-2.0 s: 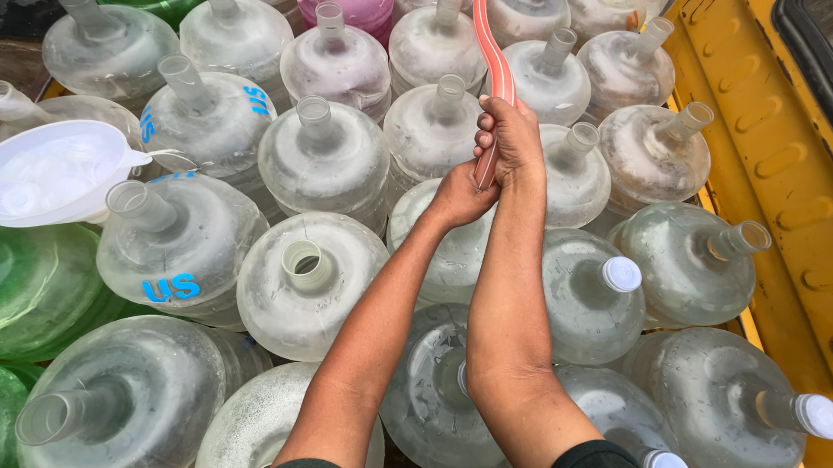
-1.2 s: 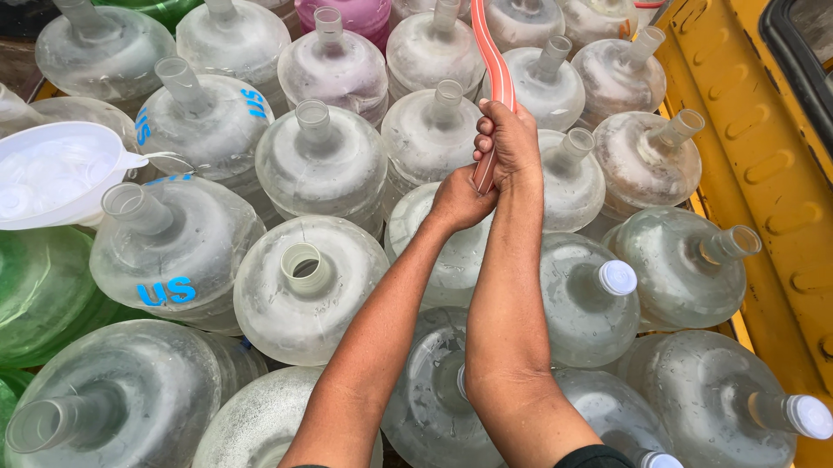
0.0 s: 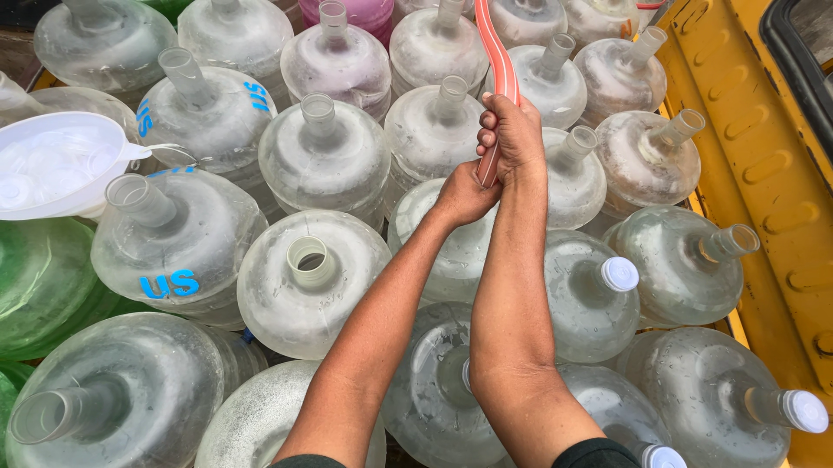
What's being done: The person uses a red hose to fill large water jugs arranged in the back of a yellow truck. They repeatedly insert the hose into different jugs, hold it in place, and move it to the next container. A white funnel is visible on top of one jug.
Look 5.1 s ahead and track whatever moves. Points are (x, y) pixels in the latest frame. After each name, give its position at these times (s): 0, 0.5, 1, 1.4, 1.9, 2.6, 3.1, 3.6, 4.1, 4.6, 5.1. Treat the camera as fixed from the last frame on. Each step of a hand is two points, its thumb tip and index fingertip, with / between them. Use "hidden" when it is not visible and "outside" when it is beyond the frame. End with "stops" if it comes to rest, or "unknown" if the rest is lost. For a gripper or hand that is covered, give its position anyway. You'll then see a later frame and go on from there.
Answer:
red striped hose: (504, 78) (506, 67) (509, 65) (512, 66) (511, 67) (512, 65) (513, 64) (512, 65) (507, 63) (507, 48) (261, 368)
left hand: (510, 183)/(497, 189) (512, 183)/(503, 186) (514, 182)/(505, 185) (515, 183)/(506, 185) (516, 182)/(507, 184) (515, 182)/(507, 182) (515, 181)/(507, 181) (513, 181)/(506, 180) (513, 179)/(505, 175) (510, 174)/(505, 168) outside
right hand: (488, 96)/(490, 97) (490, 83)/(493, 86) (494, 82)/(496, 85) (495, 82)/(498, 86) (496, 83)/(500, 87) (497, 83)/(501, 88) (497, 81)/(501, 87) (497, 83)/(500, 85) (493, 82)/(495, 86) (492, 68)/(495, 73) (202, 420)/(234, 408)

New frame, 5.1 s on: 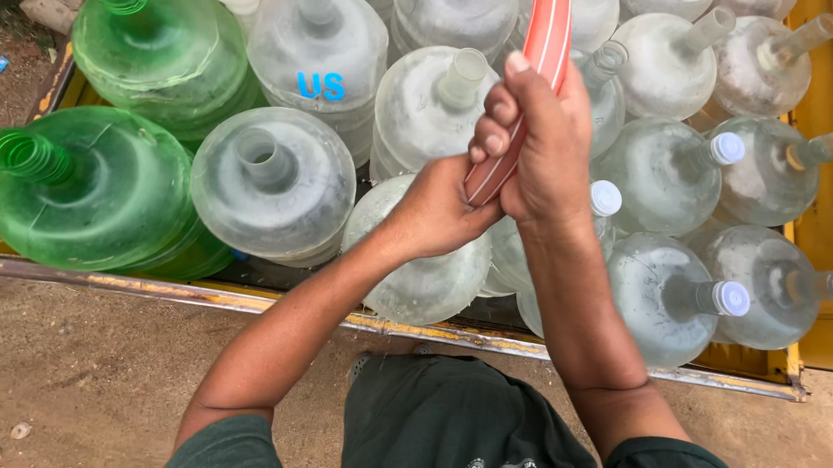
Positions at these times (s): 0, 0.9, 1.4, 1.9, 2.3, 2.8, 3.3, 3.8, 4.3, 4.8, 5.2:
red striped hose: (545, 52) (523, 43) (517, 19) (512, 16) (507, 23) (540, 11) outside outside outside (511, 83) (496, 112)
white jug cap: hidden hidden hidden hidden outside (629, 29) (629, 33) (629, 37) stops
left hand: (507, 203)/(497, 189) (462, 257)/(432, 157) outside outside outside outside (646, 52)/(631, 32) (632, 55)/(633, 34) (626, 91)/(653, 20) (470, 239)/(458, 194) (467, 238)/(463, 200)
right hand: (525, 62)/(528, 72) (460, 166)/(469, 163) (454, 160)/(465, 159) (444, 163)/(455, 160) (436, 158)/(447, 155) (445, 166)/(458, 158) (451, 168)/(469, 147) (453, 169)/(467, 149) (449, 169)/(460, 152) (510, 135)/(475, 137) (474, 136)/(467, 139)

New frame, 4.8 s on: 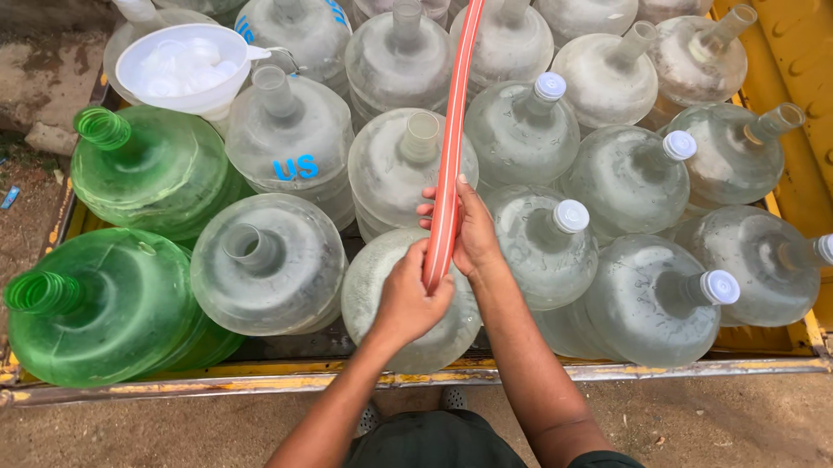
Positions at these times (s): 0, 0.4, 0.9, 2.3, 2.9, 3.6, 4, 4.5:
red striped hose: (453, 140) (456, 164) (458, 172) (455, 142) (454, 130) (463, 129) stops
left hand: (448, 276)/(430, 240) (446, 276)/(437, 243) (460, 276)/(446, 243) (457, 258)/(440, 242) (455, 264)/(444, 252) (459, 265)/(445, 247) stops
right hand: (464, 180)/(437, 188) (432, 190)/(429, 192) (430, 191)/(437, 195) (457, 172)/(433, 176) (430, 187)/(432, 188) stops

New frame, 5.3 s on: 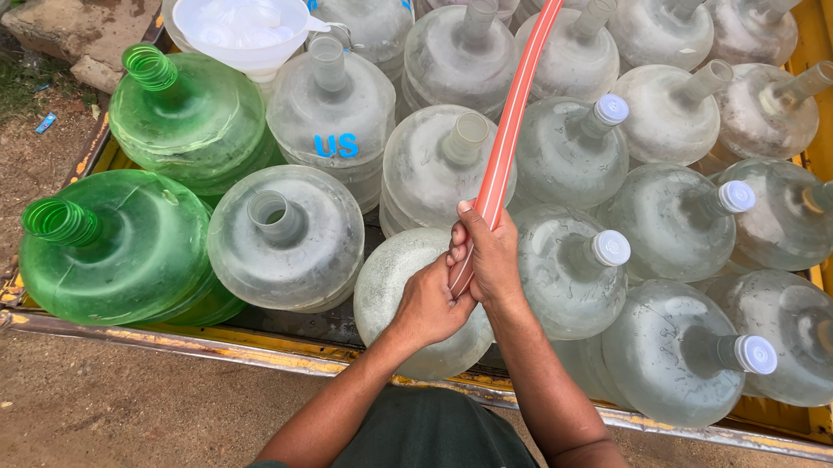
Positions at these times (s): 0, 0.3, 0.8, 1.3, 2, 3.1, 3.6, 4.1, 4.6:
red striped hose: (504, 143) (506, 143) (495, 140) (495, 140) (486, 191) (476, 193) (490, 197) (493, 178) (500, 155)
clear water jug with blue tap: (285, 238) (285, 238) (157, 186) (102, 186) (275, 224) (280, 248) stops
left hand: (477, 296)/(463, 267) (331, 235)/(256, 201) (73, 155)/outside outside (299, 208)/(258, 177) (475, 316)/(443, 294) (464, 320)/(455, 294) (478, 304)/(465, 293) (474, 300)/(463, 294)
right hand: (464, 205)/(466, 210) (491, 209)/(498, 194) (357, 165)/(364, 147) (326, 133)/(355, 133) (491, 230)/(467, 230) (445, 239)/(449, 247) (462, 218)/(465, 235) (467, 202)/(466, 218) (476, 199)/(466, 195)

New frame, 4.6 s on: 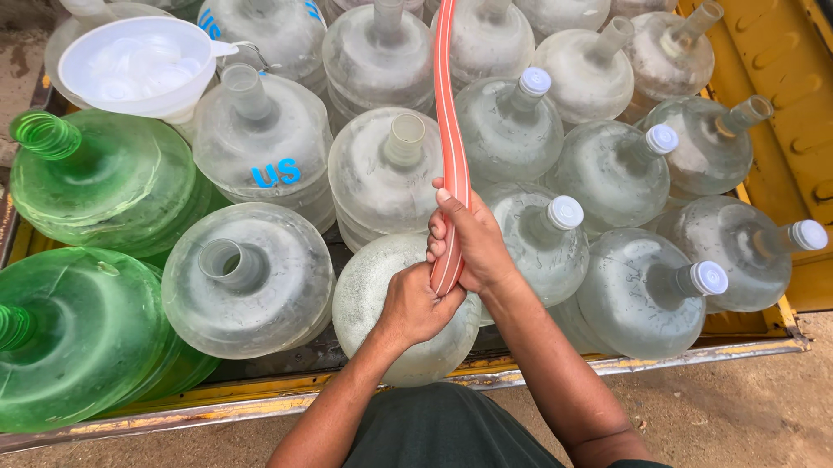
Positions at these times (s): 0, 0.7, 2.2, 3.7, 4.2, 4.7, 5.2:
red striped hose: (452, 143) (440, 125) (464, 138) (466, 138) (464, 134) (463, 132) (460, 124)
right hand: (443, 189)/(431, 187) (451, 173)/(434, 180) (489, 194)/(443, 223) (445, 205)/(443, 215) (443, 205)/(443, 214) (443, 205)/(442, 214) (435, 211)/(439, 214)

